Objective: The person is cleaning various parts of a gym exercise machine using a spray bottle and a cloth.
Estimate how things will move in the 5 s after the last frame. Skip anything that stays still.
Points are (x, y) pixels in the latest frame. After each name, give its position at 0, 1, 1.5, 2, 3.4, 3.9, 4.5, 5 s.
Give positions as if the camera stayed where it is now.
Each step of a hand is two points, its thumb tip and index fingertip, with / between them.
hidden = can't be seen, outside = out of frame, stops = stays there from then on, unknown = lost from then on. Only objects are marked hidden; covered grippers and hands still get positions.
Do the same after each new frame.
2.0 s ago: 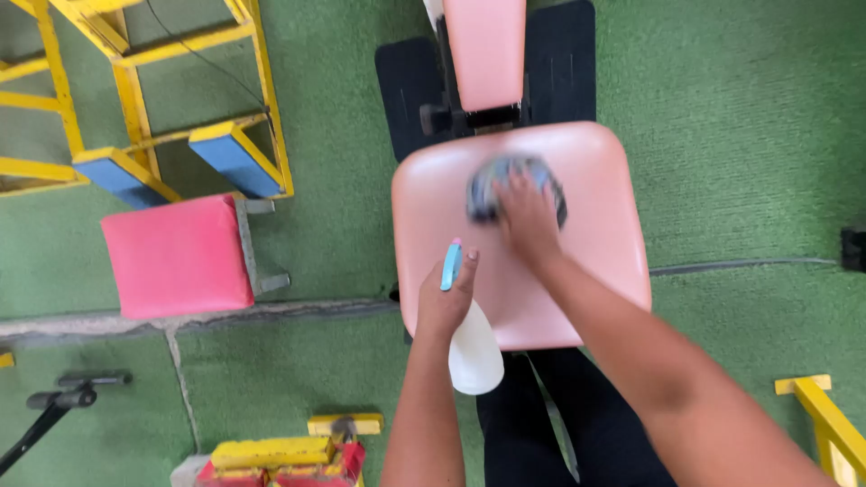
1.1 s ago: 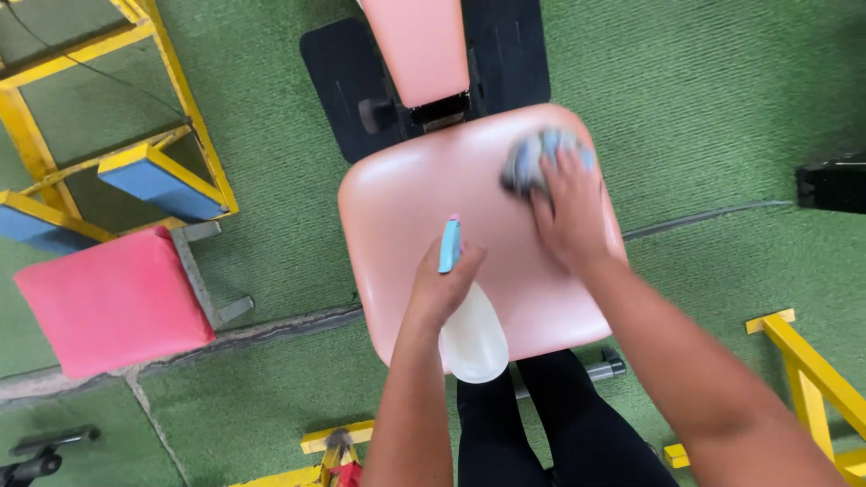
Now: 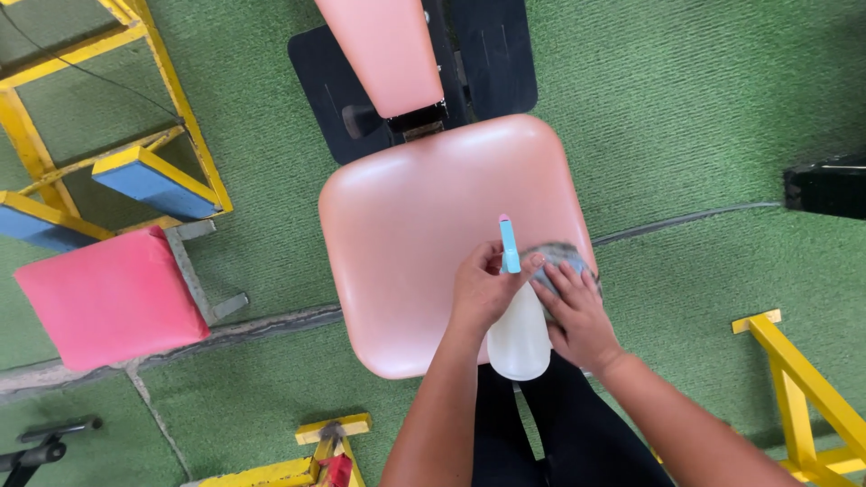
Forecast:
white spray bottle with blue trigger: (518, 322) (512, 368) (482, 425) outside outside outside outside outside
blue-grey cleaning cloth: (560, 269) (494, 154) (543, 314) (413, 298) (482, 457) (399, 447) (337, 382) (527, 356)
left hand: (539, 260)/(518, 256) (520, 300)/(501, 297) (490, 366)/(475, 354) (459, 467)/(446, 436) outside outside outside/(368, 483) (436, 467)/(427, 442)
right hand: (545, 318)/(534, 279) (495, 180)/(489, 145) (570, 351)/(533, 331) (416, 326)/(394, 294) outside/(463, 475) (422, 474)/(387, 474) (343, 407)/(318, 392) (530, 386)/(512, 364)

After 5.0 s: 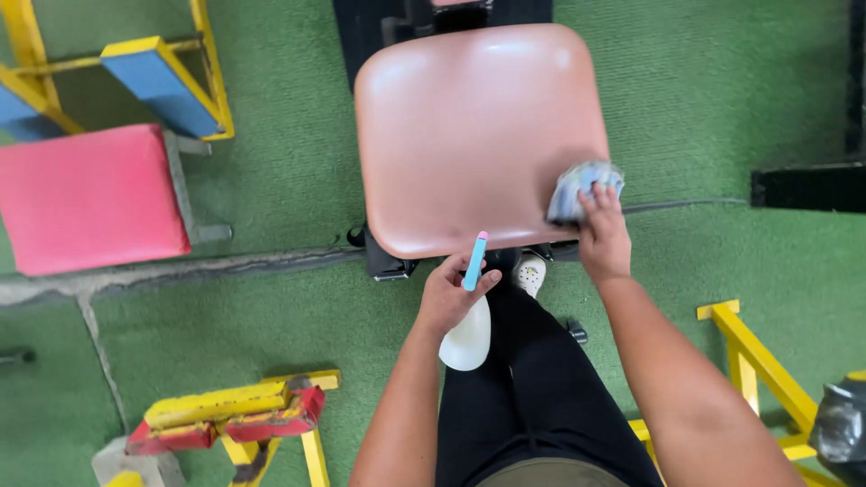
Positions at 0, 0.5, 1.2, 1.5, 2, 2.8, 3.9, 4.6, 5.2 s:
white spray bottle with blue trigger: (467, 327) (534, 275) (679, 177) (671, 171) (674, 168) (659, 169) (672, 131) (672, 79) (681, 86)
blue-grey cleaning cloth: (585, 192) (613, 135) (640, 23) (651, 109) (639, 104) (606, 41) (630, 54) (642, 2) outside
left hand: (497, 276)/(483, 264) (572, 226)/(546, 211) (698, 118)/(670, 121) (687, 112)/(658, 117) (689, 103)/(649, 118) (668, 112)/(632, 126) (670, 75)/(640, 90) (669, 6)/(641, 40) (677, 16)/(650, 46)
right hand: (582, 226)/(570, 198) (611, 166)/(615, 134) (648, 48)/(651, 19) (662, 140)/(653, 111) (648, 134)/(641, 110) (618, 65)/(599, 37) (636, 96)/(623, 60) (641, 10)/(635, 33) outside/(620, 5)

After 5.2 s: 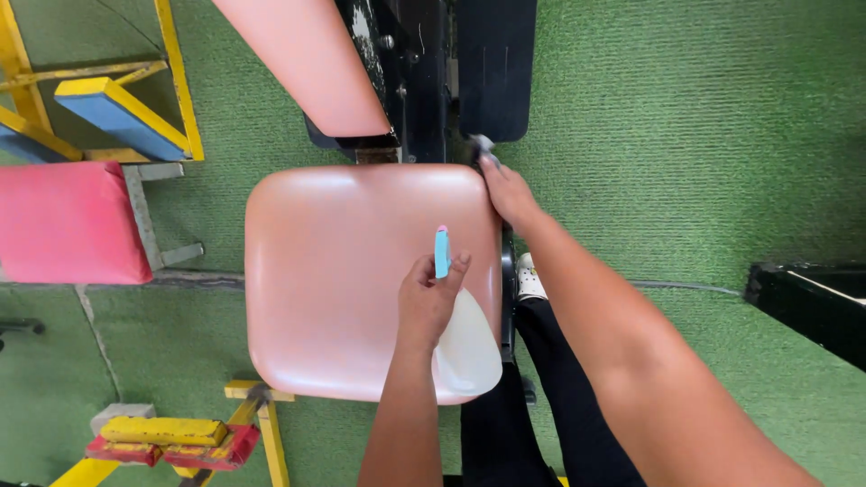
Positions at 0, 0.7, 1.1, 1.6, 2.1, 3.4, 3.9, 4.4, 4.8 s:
white spray bottle with blue trigger: (464, 338) (443, 440) outside outside outside (403, 375) (413, 369) (411, 371) (402, 398)
blue-grey cleaning cloth: (483, 149) (470, 182) (446, 370) (278, 362) (339, 321) (275, 280) (316, 271) (389, 255) (351, 296)
left hand: (466, 256)/(455, 267) (442, 368)/(433, 365) (392, 440)/(383, 430) outside (364, 457)/(348, 439) (363, 329)/(363, 339) (371, 324)/(372, 333) (372, 322)/(370, 330) (370, 341)/(367, 344)
right hand: (486, 160)/(483, 174) (462, 207)/(474, 181) (435, 391)/(443, 362) (293, 388)/(294, 365) (375, 339)/(344, 315) (296, 283)/(278, 272) (331, 284)/(323, 264) (397, 270)/(413, 266) (386, 320)/(357, 305)

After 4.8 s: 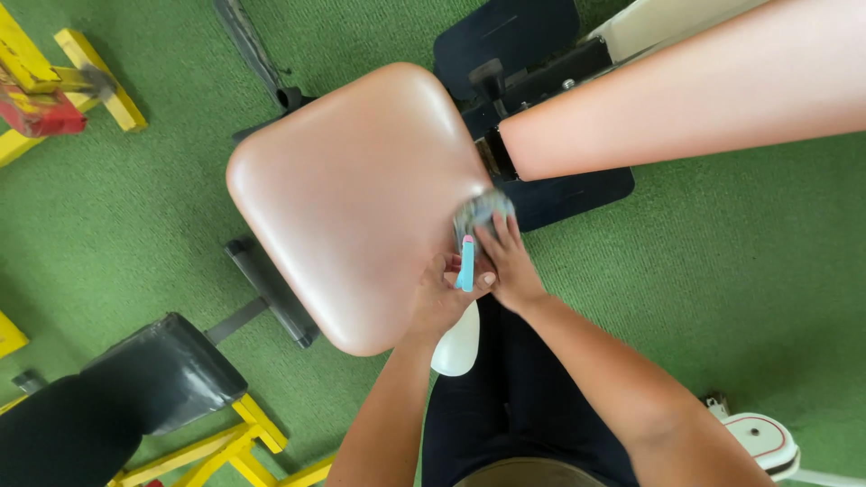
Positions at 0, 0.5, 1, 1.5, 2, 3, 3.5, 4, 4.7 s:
white spray bottle with blue trigger: (457, 334) (438, 304) (456, 227) (449, 195) (418, 169) (385, 165) (397, 178) (416, 236) (408, 343)
blue-grey cleaning cloth: (483, 215) (480, 238) (409, 65) (438, 102) (426, 93) (414, 48) (416, 46) (407, 73) (434, 238)
left hand: (493, 279)/(462, 263) (460, 243)/(431, 238) (465, 161)/(432, 170) (462, 122)/(430, 138) (415, 94)/(396, 119) (383, 93)/(367, 115) (405, 109)/(388, 127) (423, 159)/(403, 175) (403, 274)/(386, 276)
right hand: (483, 261)/(480, 227) (474, 290)/(472, 257) (416, 91)/(409, 53) (445, 147)/(427, 113) (433, 148)/(411, 112) (415, 67)/(418, 47) (423, 44)/(429, 61) (400, 116)/(398, 75) (444, 284)/(419, 254)

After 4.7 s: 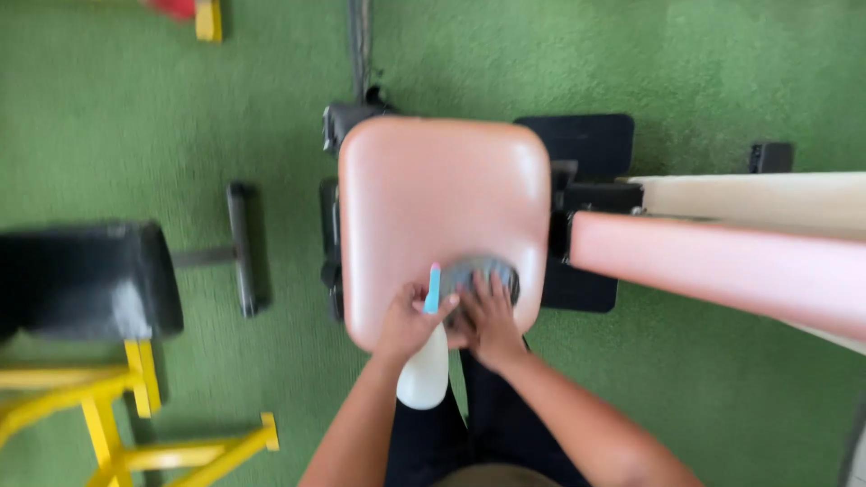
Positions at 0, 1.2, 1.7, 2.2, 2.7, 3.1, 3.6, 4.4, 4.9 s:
white spray bottle with blue trigger: (425, 363) (352, 435) (351, 460) (342, 423) (341, 397) (337, 369) (335, 344) (340, 302) (344, 305)
blue-grey cleaning cloth: (479, 281) (350, 321) (337, 263) (344, 237) (346, 231) (356, 246) (338, 157) (454, 122) (367, 173)
left hand: (454, 301)/(428, 293) (352, 377)/(334, 369) (354, 401)/(343, 391) (352, 366)/(335, 355) (345, 333)/(330, 331) (333, 300)/(320, 301) (325, 272)/(315, 274) (345, 231)/(331, 235) (354, 233)/(341, 234)
right hand: (466, 324)/(461, 288) (352, 369)/(334, 349) (332, 307)/(328, 281) (347, 276)/(337, 251) (352, 268)/(339, 247) (361, 295)/(340, 268) (325, 195)/(324, 168) (445, 120)/(464, 119) (365, 211)/(348, 177)

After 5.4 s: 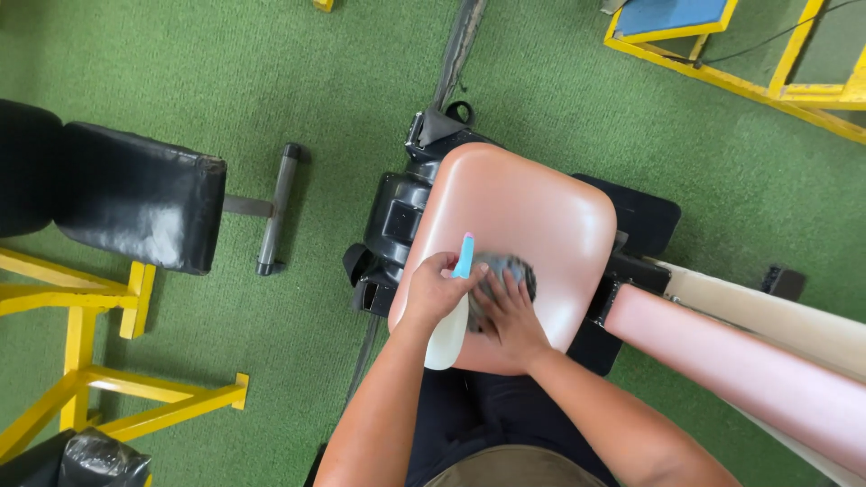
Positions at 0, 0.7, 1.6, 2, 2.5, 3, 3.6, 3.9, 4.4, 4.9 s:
white spray bottle with blue trigger: (448, 327) (438, 362) (419, 357) (429, 341) (457, 330) (478, 327) (524, 319) (516, 333) (453, 377) (367, 397)
blue-grey cleaning cloth: (501, 281) (503, 172) (444, 259) (484, 145) (499, 237) (527, 263) (540, 180) (629, 231) (622, 259) (486, 359)
left hand: (484, 269)/(462, 261) (480, 315)/(454, 293) (451, 296)/(423, 284) (462, 285)/(432, 274) (501, 277)/(475, 267) (522, 275)/(495, 263) (573, 271)/(541, 256) (570, 289)/(535, 271) (514, 342)/(487, 317) (439, 384)/(424, 349)
right hand: (481, 321)/(476, 287) (480, 192)/(497, 161) (434, 309)/(422, 279) (468, 166)/(472, 135) (479, 276)/(480, 242) (502, 309)/(502, 273) (520, 206)/(531, 174) (614, 242)/(632, 230) (599, 268)/(627, 257) (456, 370)/(481, 345)

